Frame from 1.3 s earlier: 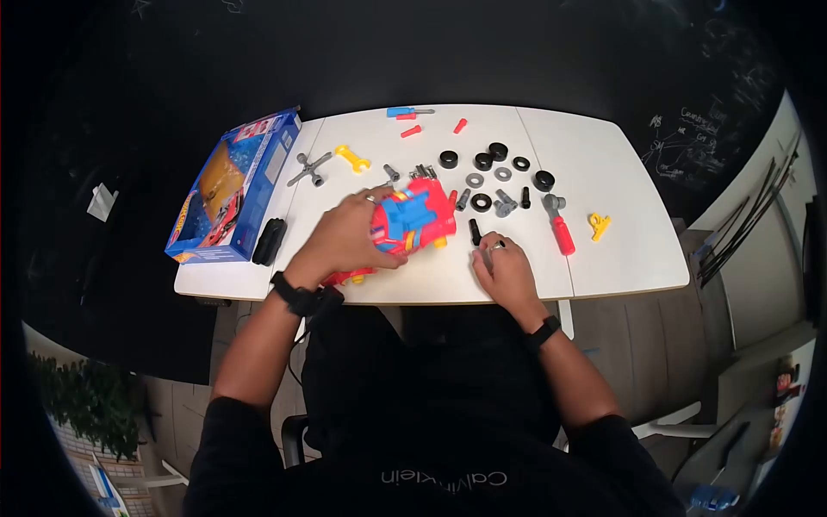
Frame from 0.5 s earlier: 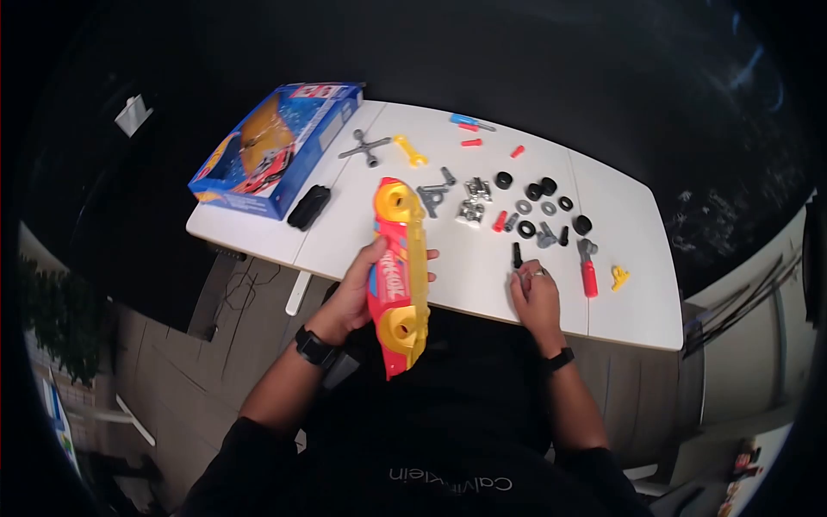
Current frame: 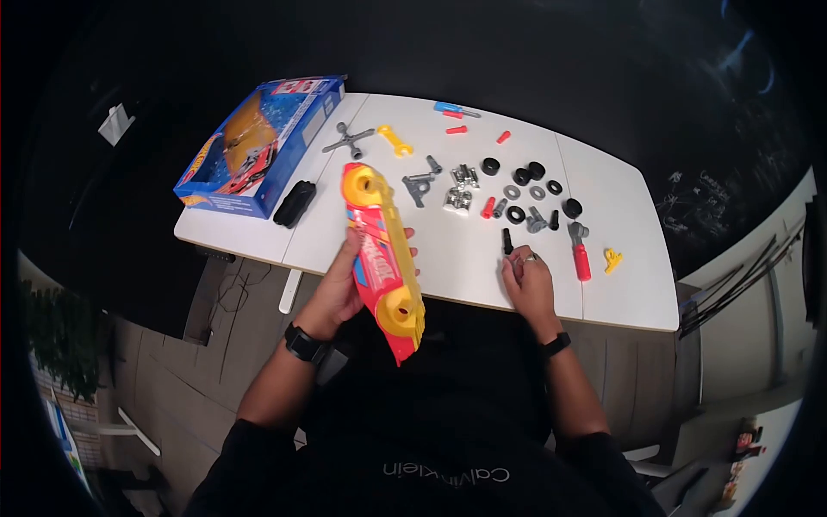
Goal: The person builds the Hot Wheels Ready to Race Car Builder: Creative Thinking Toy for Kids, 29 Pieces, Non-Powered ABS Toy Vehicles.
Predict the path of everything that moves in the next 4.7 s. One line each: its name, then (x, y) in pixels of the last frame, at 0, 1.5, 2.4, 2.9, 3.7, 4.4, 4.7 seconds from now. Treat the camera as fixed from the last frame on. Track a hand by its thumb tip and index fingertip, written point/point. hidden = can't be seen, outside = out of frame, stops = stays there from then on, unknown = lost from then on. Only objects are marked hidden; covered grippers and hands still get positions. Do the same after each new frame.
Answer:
red and yellow toy car body: (382, 262) (366, 241) (370, 237) (369, 231) stops
black toy tire: (571, 208) (398, 267) (390, 266) (389, 261) (391, 258) (389, 271) (393, 273)
black wheel rim ring: (514, 215) (514, 215) (516, 212) (517, 211) (387, 255) (390, 272) (395, 273)
left hand: (347, 221)/(396, 214) (339, 244)/(379, 221) (375, 269)/(377, 231) (373, 263)/(376, 226) (383, 268)/(361, 221) (385, 270)/(363, 228) (379, 269)/(371, 234)
right hand: (506, 260)/(513, 261) (403, 291)/(404, 252) (473, 224)/(471, 205) (518, 211)/(517, 193) (389, 268)/(387, 243) (392, 256)/(391, 252) (399, 260)/(399, 254)

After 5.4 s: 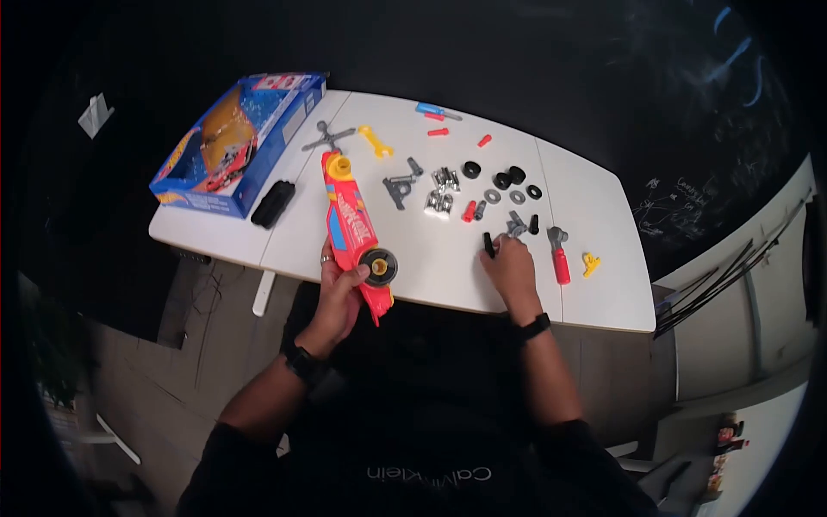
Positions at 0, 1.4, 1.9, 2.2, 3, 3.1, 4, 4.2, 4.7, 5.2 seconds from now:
red and yellow toy car body: (354, 234) (347, 230) (349, 229) (348, 231) (334, 228) (337, 230) (394, 221) (373, 233) (376, 245) (403, 288)
black toy tire: (377, 266) (383, 261) (386, 264) (385, 265) (380, 265) (383, 268) (366, 280) (361, 288) (351, 307) (357, 331)
black toy bolt: (488, 244) (389, 262) (391, 266) (389, 267) hidden hidden hidden hidden hidden hidden
left hand: (361, 262)/(351, 231) (373, 264)/(326, 219) (376, 268)/(333, 219) (377, 270)/(332, 221) (376, 275)/(319, 222) (379, 278)/(322, 225) (337, 268)/(366, 226) (367, 266)/(358, 236) (356, 263)/(360, 234) (381, 292)/(368, 227)
right hand: (484, 250)/(497, 242) (412, 267)/(402, 254) (402, 267)/(400, 249) (402, 276)/(391, 262) (400, 278)/(381, 254) (402, 279)/(387, 253) (388, 300)/(430, 252) (379, 314)/(422, 261) (529, 185)/(533, 181) (473, 176)/(468, 147)

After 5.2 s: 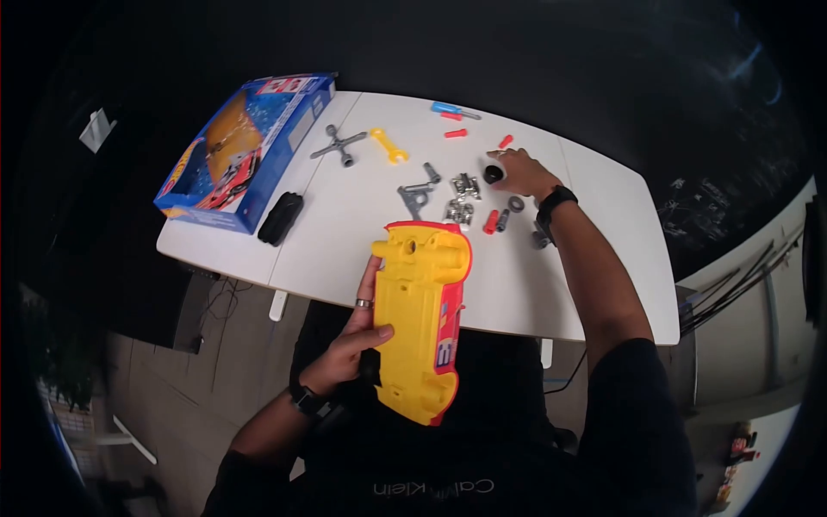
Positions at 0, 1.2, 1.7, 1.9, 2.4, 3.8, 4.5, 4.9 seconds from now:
red and yellow toy car body: (419, 321) (334, 286) (343, 284) (346, 282) (342, 276) (311, 274) (336, 279) (340, 280)
black toy tire: (370, 367) hidden hidden hidden (336, 342) (321, 337) hidden hidden
black toy tire: hidden (504, 151) (379, 334) (374, 310) (358, 303) (385, 319) (378, 313) (371, 308)
black wheel rim ring: (559, 198) (559, 198) (559, 198) (559, 197) (559, 195) (390, 318) (382, 312) (373, 306)
left hand: (394, 327)/(380, 251) (328, 324)/(329, 282) (353, 336)/(343, 279) (345, 324)/(348, 276) (322, 313)/(344, 278) (368, 334)/(325, 273) (358, 330)/(333, 273) (349, 324)/(340, 274)
right hand: (495, 183)/(489, 150) (507, 158)/(506, 133) (395, 368)/(375, 307) (512, 234)/(519, 215) (560, 199)/(557, 184) (379, 330)/(404, 320) (510, 221)/(517, 221) (559, 246)/(557, 239)

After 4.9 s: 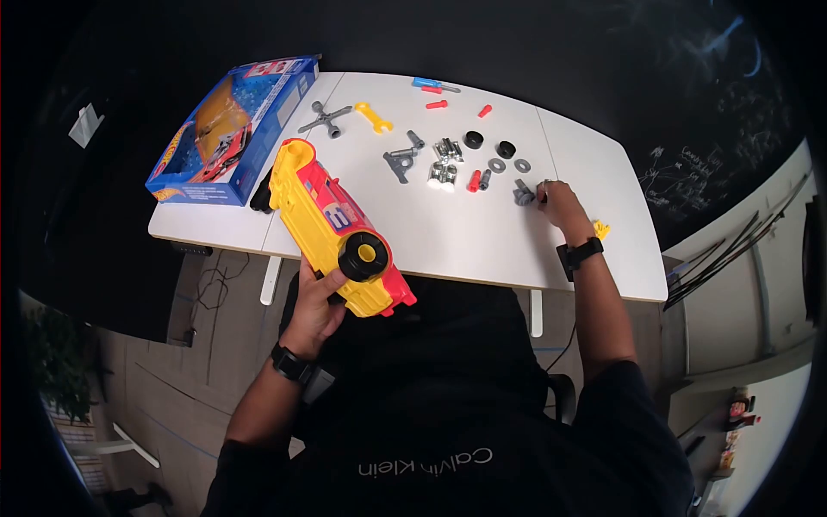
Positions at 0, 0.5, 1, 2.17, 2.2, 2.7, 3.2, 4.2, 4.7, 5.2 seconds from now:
red and yellow toy car body: (333, 229) (347, 234) (351, 238) (355, 236) (353, 234) (347, 234) (353, 223) (347, 287) (364, 288) (379, 301)
black toy tire: hidden hidden (342, 298) (344, 296) (345, 297) hidden hidden (380, 344) (398, 339) (415, 351)
black toy tire: (363, 256) (381, 263) (385, 269) (399, 276) (399, 276) (397, 277) (417, 257) hidden hidden hidden
black toy tire: (473, 140) (473, 140) (473, 140) (473, 140) (473, 140) (473, 140) (473, 140) (473, 140) (453, 115) (361, 229)
black wheel rim ring: hidden hidden hidden hidden hidden hidden hidden (382, 345) (400, 340) (418, 352)
black wheel rim ring: (366, 253) (383, 260) (391, 267) (402, 275) (402, 275) hidden hidden hidden hidden hidden
black toy bolt: hidden hidden hidden hidden hidden hidden hidden (384, 348) (403, 342) (422, 354)
black toy bolt: (541, 196) (455, 224) (392, 266) (408, 274) (408, 274) hidden hidden hidden hidden hidden
left hand: (343, 267)/(332, 226) (360, 273)/(346, 226) (370, 276)/(358, 227) (381, 287)/(361, 227) (380, 286)/(360, 228) (380, 287)/(351, 230) (371, 274)/(328, 211) (313, 262)/(352, 222) (351, 265)/(348, 224) (371, 272)/(355, 225)
right hand: (541, 203)/(539, 196) (479, 231)/(467, 212) (403, 266)/(394, 257) (418, 274)/(422, 255) (422, 273)/(426, 253) (416, 279)/(408, 264) (405, 279)/(418, 223) (499, 141)/(500, 126) (451, 127)/(455, 110) (365, 255)/(363, 211)

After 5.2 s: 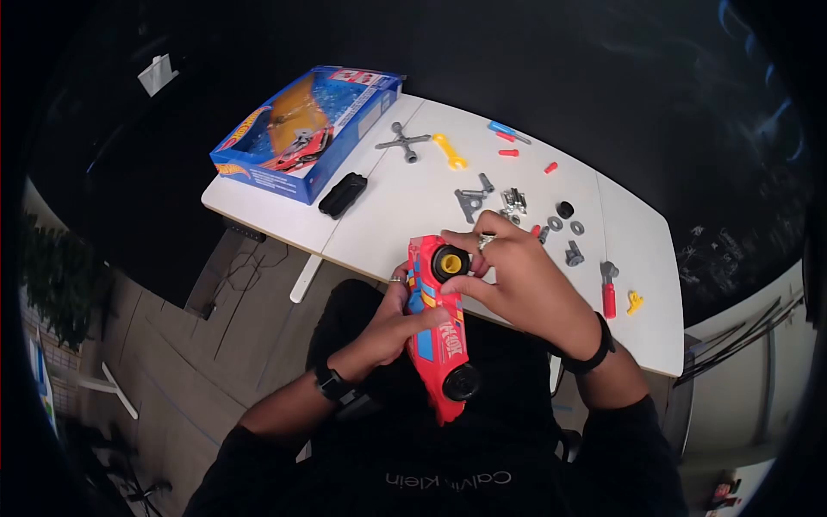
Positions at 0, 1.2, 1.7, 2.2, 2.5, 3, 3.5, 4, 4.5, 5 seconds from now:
red and yellow toy car body: (438, 331) (431, 345) (435, 348) (435, 350) (433, 351) (430, 353) (425, 349) (430, 345) stops
black toy tire: (461, 383) (451, 392) (455, 397) (452, 399) (448, 401) (449, 403) (444, 400) (447, 395) (450, 394) (455, 395)
black toy tire: (450, 264) (438, 277) (444, 281) (441, 286) (434, 286) (431, 288) (431, 283) (437, 278) (443, 280) (448, 281)
black wheel rim ring: (464, 384) (452, 394) (456, 398) (454, 400) (451, 402) (450, 404) (445, 401) (448, 396) (451, 395) (457, 396)
black toy bolt: (467, 386) (455, 396) (458, 401) (456, 404) (452, 406) (453, 406) (447, 404) (449, 400) (453, 398) (459, 399)
gray wheel rim ring: (554, 224) (552, 198) (448, 282) (444, 285) (437, 285) (434, 287) (431, 282) (434, 278) (442, 278) (451, 278)
gray toy bolt: (575, 251) (575, 251) (575, 251) (575, 251) (575, 251) (575, 251) (575, 251) (575, 251) (586, 254) (465, 292)
left hand: (441, 303)/(427, 255) (422, 278)/(425, 268) (430, 281)/(438, 267) (444, 296)/(436, 269) (429, 285)/(441, 269) (441, 292)/(433, 273) (433, 290)/(428, 271) (421, 280)/(431, 281) (431, 283)/(429, 270) (445, 293)/(431, 262)
right hand: (448, 288)/(453, 247) (548, 211)/(552, 205) (456, 297)/(447, 267) (451, 272)/(446, 266) (447, 269)/(449, 275) (435, 260)/(446, 273) (450, 272)/(439, 259) (591, 259)/(587, 247) (590, 259)/(591, 252) (498, 301)/(479, 283)

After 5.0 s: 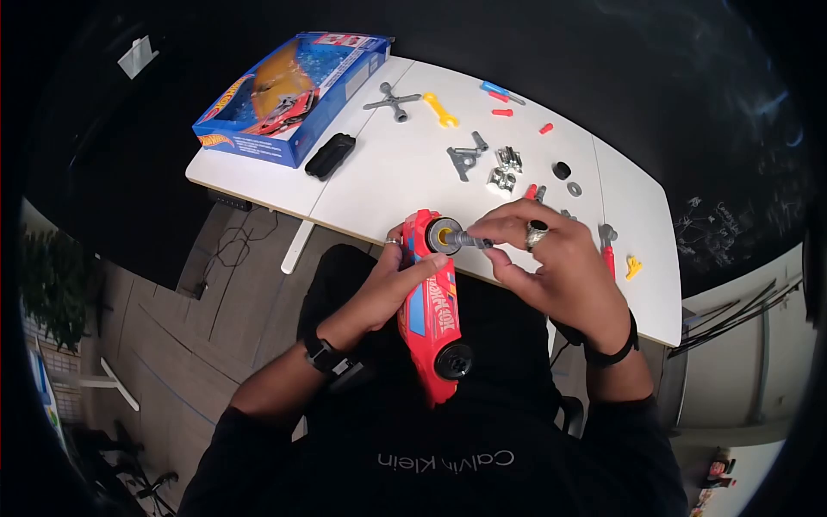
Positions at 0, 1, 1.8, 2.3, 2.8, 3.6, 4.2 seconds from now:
black toy tire: (454, 361) (456, 362) (462, 364) (463, 366) (463, 363) (467, 373) (468, 368)
black toy tire: (443, 237) (446, 238) (461, 244) stops
black wheel rim ring: (456, 362) (459, 363) (465, 367) (466, 369) (468, 364) (471, 374) hidden
black toy bolt: (459, 364) (463, 365) (468, 369) (469, 371) (470, 367) (474, 375) hidden
gray wheel rim ring: (446, 235) (449, 237) (464, 243) (465, 246) (466, 248) (467, 250) (462, 247)
gray toy bolt: (467, 240) (437, 242) (455, 250) hidden hidden (489, 260) (472, 255)
left hand: (441, 250)/(425, 220) (445, 255)/(428, 227) (459, 284)/(439, 234) (457, 288)/(436, 227) (457, 285)/(435, 225) (466, 289)/(445, 230) (461, 291)/(443, 232)
right hand: (499, 256)/(478, 236) (452, 254)/(465, 237) (468, 254)/(486, 247) (495, 250)/(478, 242) (486, 246)/(473, 239) (492, 261)/(477, 244) (477, 270)/(478, 266)

